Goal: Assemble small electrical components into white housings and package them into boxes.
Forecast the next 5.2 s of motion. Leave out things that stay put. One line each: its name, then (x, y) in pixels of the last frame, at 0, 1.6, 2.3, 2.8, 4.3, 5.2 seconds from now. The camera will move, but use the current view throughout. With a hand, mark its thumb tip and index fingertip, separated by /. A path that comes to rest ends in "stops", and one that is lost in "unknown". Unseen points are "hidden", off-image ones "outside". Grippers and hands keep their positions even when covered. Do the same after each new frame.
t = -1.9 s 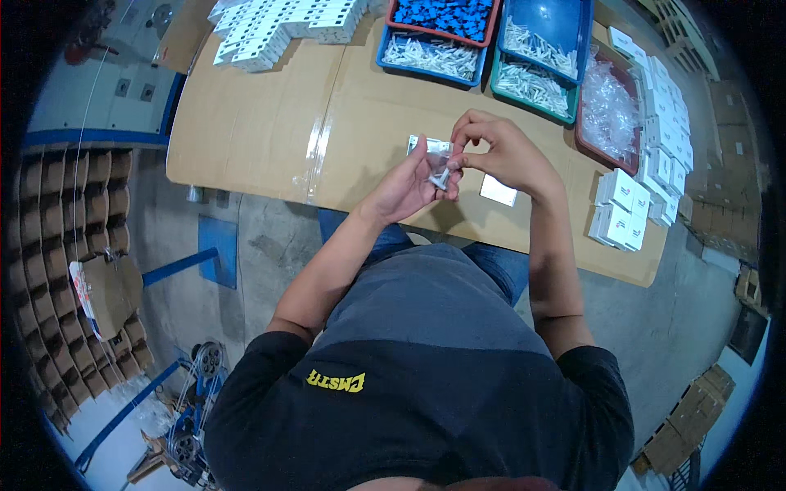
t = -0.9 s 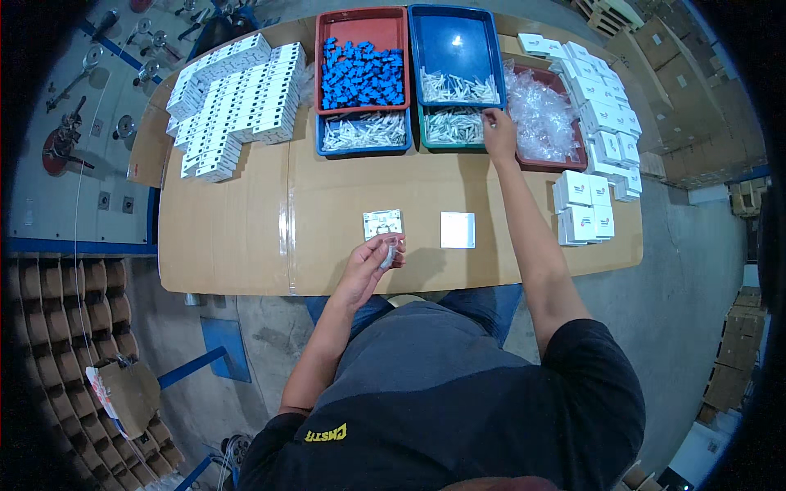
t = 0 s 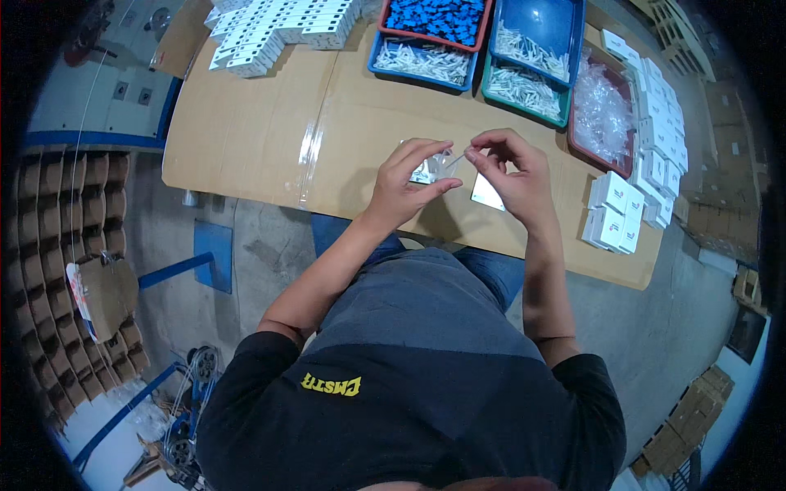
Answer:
left hand: (454, 184)/(449, 144) (435, 150)/(450, 137) (428, 143)/(433, 132) (426, 145)/(430, 137) (433, 150)/(436, 145) (436, 152)/(439, 145)
right hand: (473, 155)/(477, 146) (457, 144)/(452, 130) (456, 143)/(451, 141) (455, 146)/(452, 142) (447, 153)/(448, 149) (444, 155)/(445, 152)

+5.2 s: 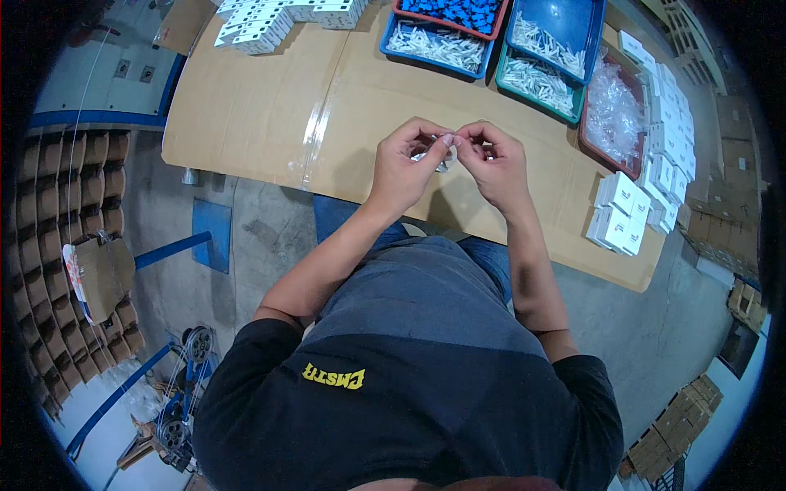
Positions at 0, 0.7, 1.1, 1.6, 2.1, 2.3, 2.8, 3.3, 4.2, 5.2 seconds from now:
small clear plastic bag of hardware: (447, 152) (439, 159) (434, 177) (421, 152) (427, 150) stops
left hand: (447, 139)/(450, 132) (425, 142)/(437, 152) (423, 178)/(428, 171) (416, 153)/(419, 143) (416, 155)/(420, 148) (419, 155)/(421, 148) (416, 152)/(419, 147) (418, 171)/(419, 155) (421, 172)/(418, 156) (428, 172)/(418, 119)
right hand: (455, 142)/(456, 139) (456, 155)/(449, 149) (444, 186)/(447, 181) (437, 158)/(435, 151) (438, 154)/(437, 150) (442, 154)/(441, 148) (444, 156)/(442, 150) (441, 165)/(440, 160) (446, 159)/(448, 155) (480, 120)/(481, 115)

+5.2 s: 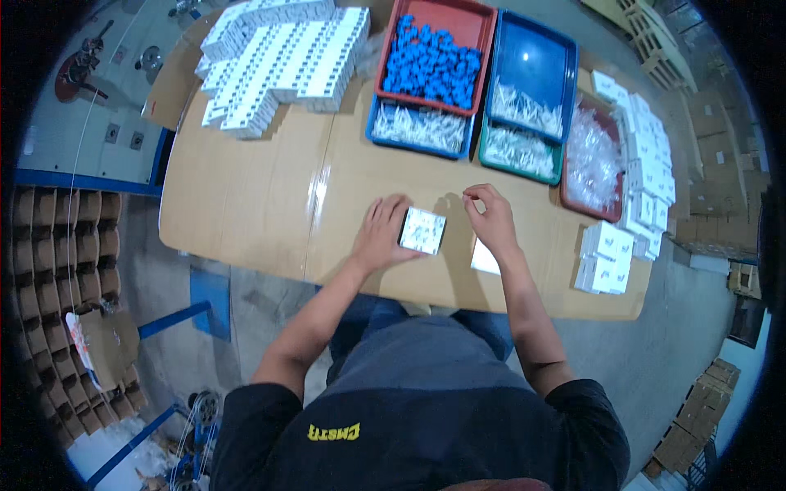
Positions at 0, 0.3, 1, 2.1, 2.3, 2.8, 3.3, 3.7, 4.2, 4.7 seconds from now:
small blue plastic connector: hidden hidden (458, 27) (534, 148) (536, 167) (469, 174) (417, 212) stops
right hand: (467, 199)/(468, 194) (465, 85)/(465, 76) (459, 30)/(458, 23) (550, 166)/(537, 128) (559, 174)/(538, 147) (477, 187)/(477, 160) (423, 219)/(422, 206) stops

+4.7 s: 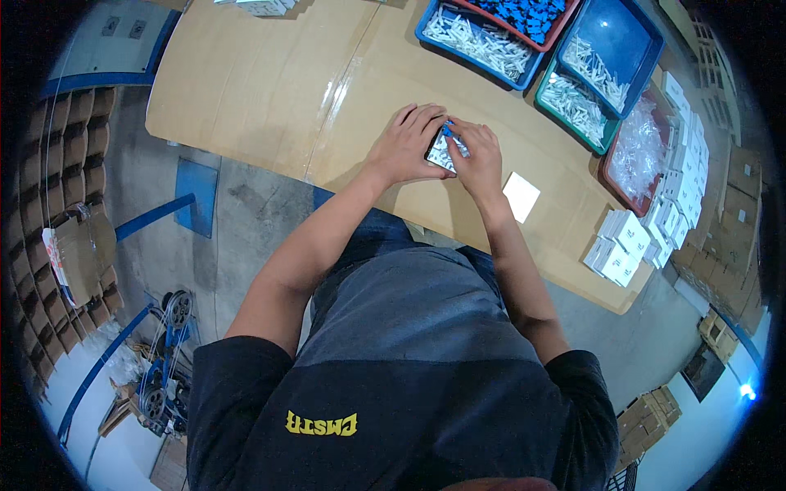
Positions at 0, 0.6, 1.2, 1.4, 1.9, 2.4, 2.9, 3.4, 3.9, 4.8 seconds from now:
small clear plastic bag of hardware: (442, 152) (442, 152) (442, 152) (442, 152) (457, 142) (473, 186) (485, 224) (485, 224) (497, 208) (478, 200)
white square housing base: (446, 149) (446, 149) (446, 149) (446, 149) (462, 146) (483, 281) (483, 281) (478, 252) (486, 221) (492, 226)
white square housing cover with logo: (519, 196) (519, 196) (512, 192) (505, 191) (491, 186) (504, 184) (521, 196) (535, 219) stops
small blue plastic connector: (447, 130) (450, 125) (445, 125) (445, 125) (447, 117) (445, 157) (443, 195) (440, 230) (447, 203) (461, 210)
right hand: (451, 141)/(452, 126) (446, 153)/(448, 128) (507, 207)/(528, 204) (503, 201)/(522, 201) (496, 191)/(514, 181) (517, 172)/(512, 164) (531, 182)/(526, 172) (543, 203)/(565, 202) (496, 210)/(501, 202) (471, 192)/(475, 187)

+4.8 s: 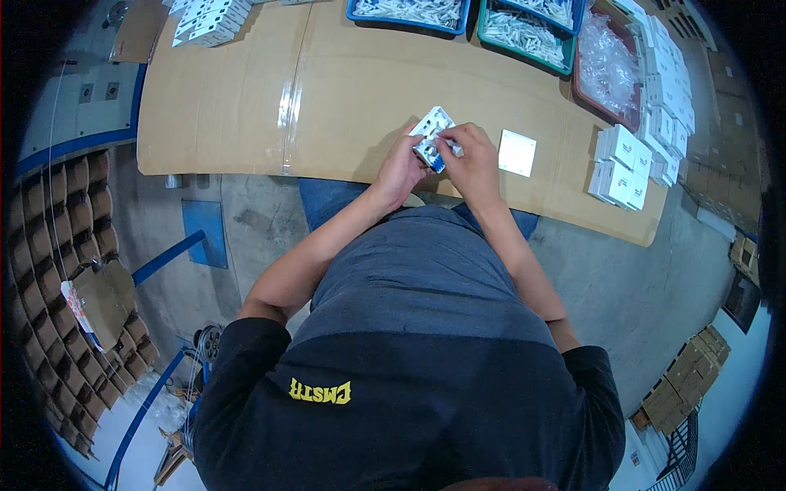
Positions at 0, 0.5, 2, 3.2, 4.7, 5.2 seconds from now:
small clear plastic bag of hardware: (447, 145) (428, 138) (427, 106) (418, 126) (431, 134) (430, 124)
white square housing base: (434, 136) (422, 137) (444, 104) (435, 128) (444, 141) (443, 134)
white square housing cover with logo: (517, 152) (517, 152) (526, 141) (452, 130) (445, 125) (452, 103)
small blue plastic connector: (438, 163) (422, 163) (389, 109) (419, 153) hidden (453, 148)
left hand: (418, 134)/(429, 120) (421, 139)/(419, 121) (397, 116)/(411, 102) (394, 105)/(430, 95) (411, 102)/(452, 106) (402, 99)/(456, 105)
right hand: (440, 141)/(443, 136) (437, 155)/(430, 141) (510, 147)/(527, 136) (470, 138)/(467, 119) (451, 146)/(438, 117) (466, 96)/(440, 95)

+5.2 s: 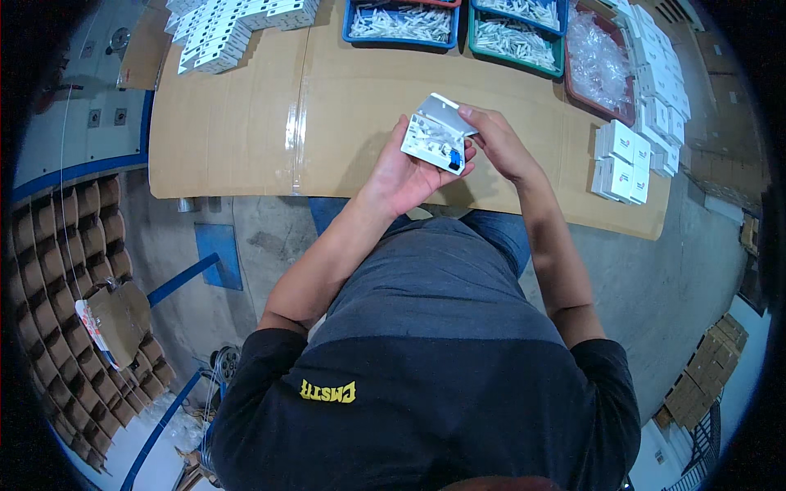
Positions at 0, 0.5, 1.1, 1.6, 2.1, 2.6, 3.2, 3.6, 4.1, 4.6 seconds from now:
white square housing base: (435, 144) (433, 147) (430, 150) (424, 158) (426, 157) (434, 123) (446, 145) (449, 122) (456, 138) (454, 143)
white square housing cover with logo: (448, 115) (437, 126) (429, 135) (430, 140) (432, 138) (436, 130) (447, 157) (447, 130) (457, 149) (454, 153)
left hand: (403, 116)/(454, 117) (410, 119)/(452, 121) (410, 123)/(439, 124) (402, 113)/(441, 117) (404, 112)/(443, 117) (416, 123)/(432, 102) (442, 151)/(440, 131) (412, 129)/(411, 115) (442, 155)/(438, 126) (435, 154)/(432, 131)
right hand: (462, 107)/(438, 109) (450, 117)/(426, 112) (441, 135)/(418, 124) (436, 164)/(415, 126) (441, 172)/(420, 131) (456, 149)/(462, 96) (460, 147)/(459, 128) (457, 146)/(464, 117) (458, 155)/(460, 122) (455, 163)/(455, 131)

